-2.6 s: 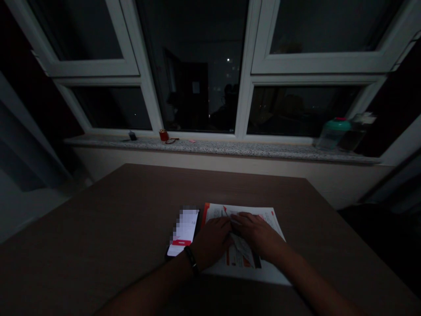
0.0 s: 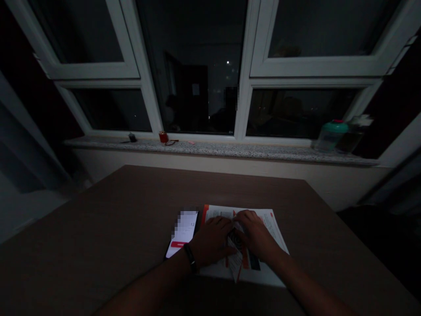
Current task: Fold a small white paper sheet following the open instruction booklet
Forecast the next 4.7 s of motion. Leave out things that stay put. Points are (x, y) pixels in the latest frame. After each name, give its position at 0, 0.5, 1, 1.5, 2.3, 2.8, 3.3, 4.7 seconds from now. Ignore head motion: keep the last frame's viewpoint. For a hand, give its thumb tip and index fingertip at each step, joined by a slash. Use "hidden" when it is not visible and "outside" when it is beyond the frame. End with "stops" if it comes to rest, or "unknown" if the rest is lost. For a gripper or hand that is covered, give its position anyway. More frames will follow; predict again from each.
left hand: (237, 254)/(238, 229) (236, 251)/(237, 230) (234, 251)/(239, 229) (232, 247)/(237, 226) (232, 252)/(238, 234) (235, 249)/(237, 235) (233, 250)/(235, 242) (232, 246)/(235, 229)
right hand: (238, 229)/(233, 221) (240, 233)/(235, 232) (240, 232)/(233, 223) (238, 233)/(231, 222) (239, 239)/(232, 222) (235, 246)/(229, 219) (234, 240)/(229, 215) (239, 239)/(234, 222)

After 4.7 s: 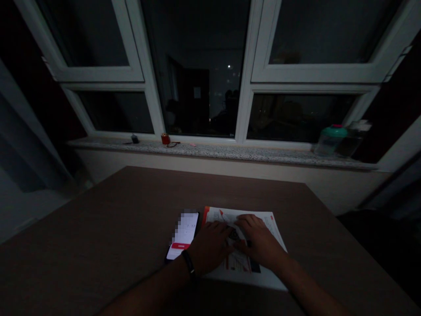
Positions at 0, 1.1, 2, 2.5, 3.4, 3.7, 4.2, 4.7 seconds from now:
left hand: (233, 248)/(236, 231) (227, 238)/(226, 224) (228, 240)/(228, 229) (226, 234)/(228, 232) (221, 240)/(230, 236) (225, 238)/(229, 234) (228, 236)/(234, 238) (228, 243)/(232, 238)
right hand: (239, 242)/(234, 225) (237, 241)/(233, 224) (239, 228)/(237, 231) (240, 231)/(239, 234) (242, 240)/(236, 237) (241, 235)/(238, 237) (243, 237)/(241, 240) (241, 241)/(241, 245)

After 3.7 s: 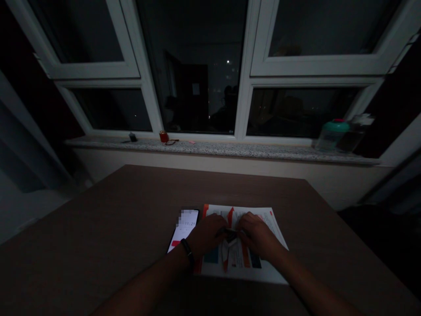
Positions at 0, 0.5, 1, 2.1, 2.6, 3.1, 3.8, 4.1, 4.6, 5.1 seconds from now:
small folded white paper with red print: (229, 238) (232, 237) (232, 237) (234, 235) (239, 232) (239, 232) (231, 234) (232, 235) (232, 235) (232, 241)
left hand: (225, 235)/(229, 231) (228, 233)/(234, 234) (228, 240)/(232, 234) (228, 245)/(235, 231) (235, 261)/(239, 232) (236, 263)/(242, 233) (228, 233)/(224, 223) (227, 236)/(228, 221) (227, 232)/(231, 218) (226, 229)/(226, 230)
right hand: (241, 232)/(238, 234) (244, 234)/(241, 237) (241, 238)/(241, 241) (242, 231)/(237, 230) (245, 225)/(241, 225) (244, 225)/(241, 223) (241, 238)/(231, 235) (240, 229)/(238, 223) (242, 229)/(239, 229) (239, 228)/(238, 232)

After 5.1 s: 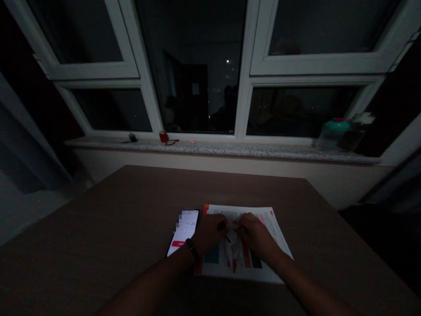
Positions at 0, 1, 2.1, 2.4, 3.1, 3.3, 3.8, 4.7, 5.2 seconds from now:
small folded white paper with red print: (232, 241) (233, 240) (232, 239) (232, 236) stops
left hand: (226, 229)/(226, 230) (227, 230)/(229, 234) (229, 237)/(232, 229) (227, 238)/(231, 232) (231, 237)/(231, 238) (230, 231)/(230, 233) (229, 235)/(231, 231) (230, 242)/(231, 240) (230, 238)/(232, 234)
right hand: (239, 228)/(238, 232) (241, 231)/(238, 233) (239, 232)/(236, 232) (235, 241)/(234, 230) (238, 237)/(234, 239) (239, 231)/(235, 232) (238, 234)/(234, 232) (235, 243)/(236, 244) (239, 238)/(237, 240)

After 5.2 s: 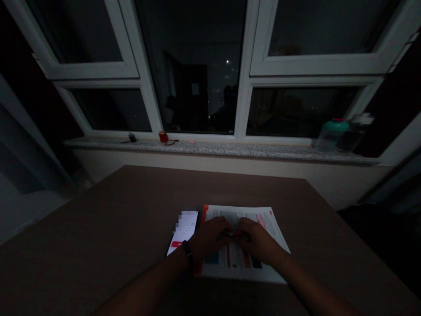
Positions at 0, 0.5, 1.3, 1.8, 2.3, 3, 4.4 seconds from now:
small folded white paper with red print: (232, 234) (231, 233) (231, 229) (231, 227) (233, 226) (233, 228) (234, 230)
left hand: (229, 239)/(232, 235) (229, 241)/(233, 233) (230, 245)/(230, 225) (227, 239)/(229, 221) (225, 233)/(229, 226) (224, 232)/(229, 236) (227, 239)/(236, 235)
right hand: (239, 238)/(236, 241) (238, 230)/(236, 232) (239, 230)/(237, 225) (238, 231)/(233, 222) (238, 230)/(236, 221) (243, 233)/(237, 237) (244, 236)/(239, 237)

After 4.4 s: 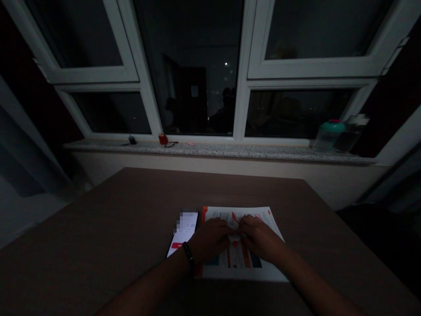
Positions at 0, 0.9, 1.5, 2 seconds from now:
left hand: (227, 240)/(236, 236) (223, 242)/(232, 244) (229, 245)/(236, 243) (230, 249)/(238, 242)
right hand: (244, 236)/(239, 237) (245, 244)/(239, 245) (241, 239)/(237, 239) (244, 228)/(243, 228)

